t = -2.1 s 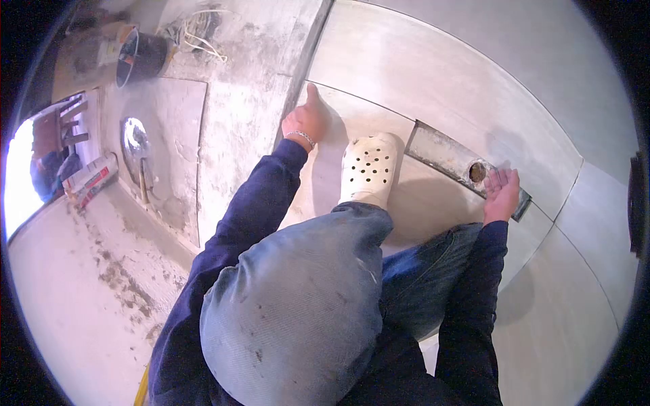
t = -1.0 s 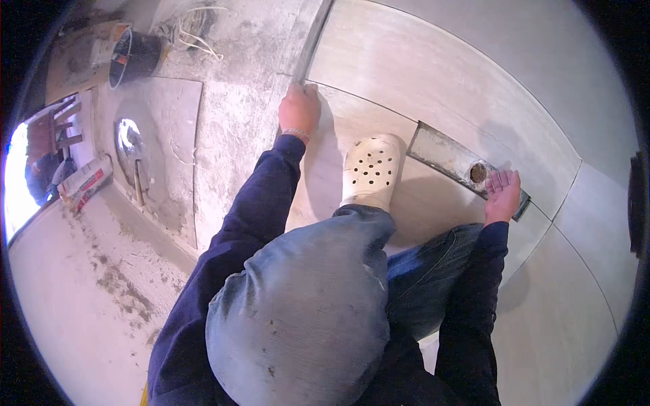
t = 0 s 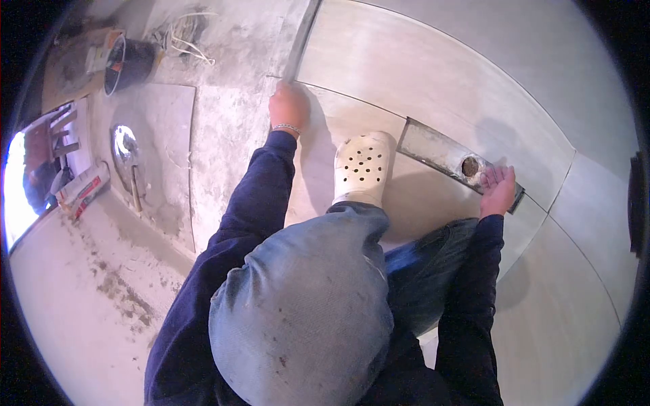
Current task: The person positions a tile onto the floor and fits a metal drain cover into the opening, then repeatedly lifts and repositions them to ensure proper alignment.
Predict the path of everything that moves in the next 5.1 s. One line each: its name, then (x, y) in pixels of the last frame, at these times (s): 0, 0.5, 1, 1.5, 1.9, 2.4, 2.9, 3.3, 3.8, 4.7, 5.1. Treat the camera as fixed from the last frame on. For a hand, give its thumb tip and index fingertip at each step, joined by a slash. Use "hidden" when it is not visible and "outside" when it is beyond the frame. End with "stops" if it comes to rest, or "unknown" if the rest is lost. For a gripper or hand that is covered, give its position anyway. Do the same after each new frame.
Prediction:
large beige tile with a notch: (449, 91) (450, 92) (450, 92) (449, 92) (449, 92) (448, 91) (449, 91) (449, 89) (449, 89) (473, 102) (492, 114)
left hand: (299, 82)/(292, 89) (310, 86)/(298, 95) (320, 91)/(310, 100) (322, 87)/(311, 98) (323, 87)/(313, 98) (353, 106)/(336, 108) (324, 108)/(301, 90) (325, 106)/(307, 84) (302, 102)/(299, 90) (425, 161)/(436, 137) (422, 160)/(429, 125)
right hand: (512, 164)/(502, 163) (511, 163)/(502, 159) (511, 161)/(501, 157) (510, 158)/(499, 155) (512, 160)/(500, 157) (509, 158)/(498, 155) (511, 159)/(499, 156) (512, 160)/(500, 156) (511, 160)/(498, 155) (502, 162)/(489, 158) (515, 169)/(506, 161)

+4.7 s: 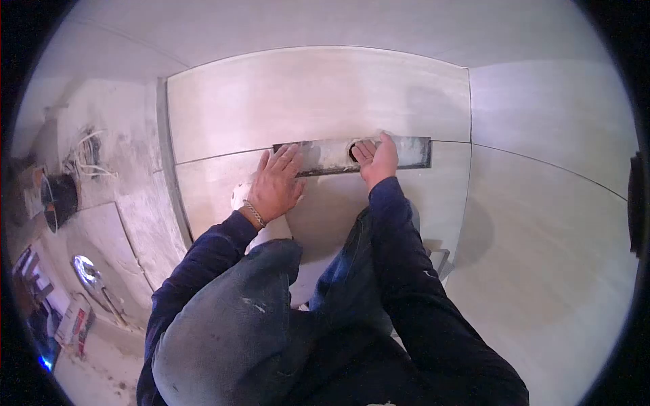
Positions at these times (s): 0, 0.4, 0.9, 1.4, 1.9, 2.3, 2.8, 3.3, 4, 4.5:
large beige tile with a notch: (327, 93) (351, 92) (350, 93) (349, 93) (337, 91) (318, 93) (314, 91) (316, 89) (341, 90) (340, 88)
right hand: (383, 129)/(372, 133) (403, 127)/(391, 125) (394, 129)/(389, 127) (394, 130)/(389, 127) (381, 133)/(381, 131) (393, 129)/(387, 128) (391, 130)/(388, 132) (390, 131)/(388, 133) (396, 130)/(392, 128) (397, 129)/(392, 131)

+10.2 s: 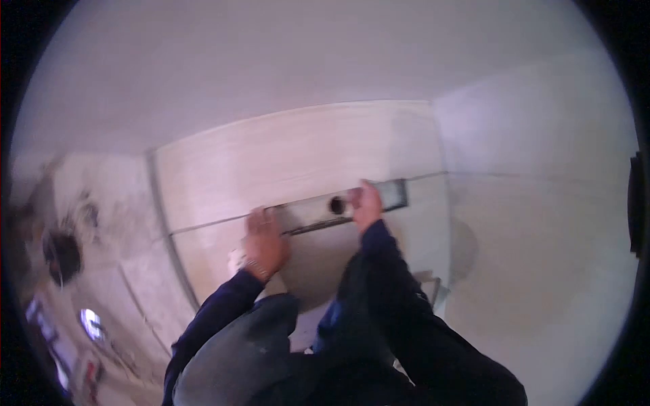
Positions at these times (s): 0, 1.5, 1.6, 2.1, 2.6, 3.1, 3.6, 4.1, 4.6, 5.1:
large beige tile with a notch: (307, 150) (285, 155) (284, 154) (278, 156) stops
left hand: (286, 235)/(270, 207) (279, 240)/(263, 212) (279, 240)/(263, 212) (276, 239)/(262, 211) (278, 237)/(262, 211) (284, 230)/(274, 213) (278, 206)/(284, 204) (277, 213)/(275, 205) (284, 218)/(276, 205) (284, 219)/(275, 204)
right hand: (359, 179)/(357, 182) (365, 175)/(361, 181) (365, 176)/(364, 182) (363, 176)/(362, 183) (367, 174)/(362, 181) (364, 175)/(359, 178) (359, 175)/(355, 177) (364, 185)/(394, 165) (363, 185)/(382, 179) (363, 185)/(380, 180)

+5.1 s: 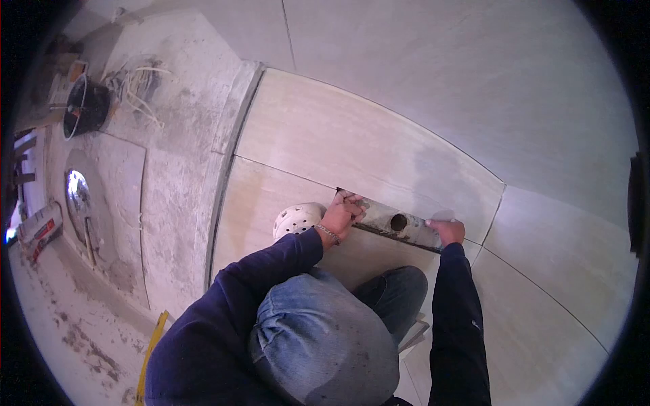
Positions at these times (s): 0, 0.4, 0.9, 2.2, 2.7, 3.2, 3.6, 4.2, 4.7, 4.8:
large beige tile with a notch: (382, 153) (382, 153) (380, 153) (397, 161) (396, 160) (386, 155) stops
right hand: (430, 220)/(442, 224) (433, 220)/(443, 222) (429, 220)/(445, 222) (429, 220)/(448, 221) (428, 220)/(450, 219) (428, 219)/(443, 221) (429, 219)/(438, 222) (427, 219)/(438, 223) (430, 219)/(444, 221) (433, 219)/(428, 218)

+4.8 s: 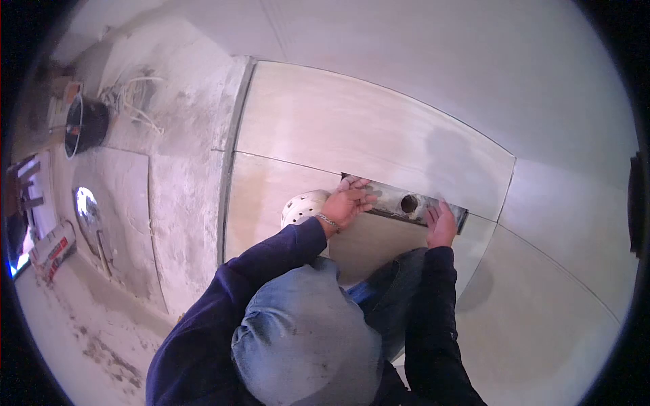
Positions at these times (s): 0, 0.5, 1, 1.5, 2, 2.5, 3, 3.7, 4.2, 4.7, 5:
large beige tile with a notch: (386, 137) (415, 147) (418, 146) (412, 145) (397, 140) (382, 136) (381, 133) (379, 136) (385, 137) (396, 140) (397, 140)
left hand: (363, 189)/(364, 176) (366, 183)/(367, 179) (367, 173)/(369, 174) stops
right hand: (443, 198)/(439, 197) (445, 186)/(445, 184) (444, 188)/(446, 180) (434, 189)/(437, 187) (442, 191)/(444, 181) stops

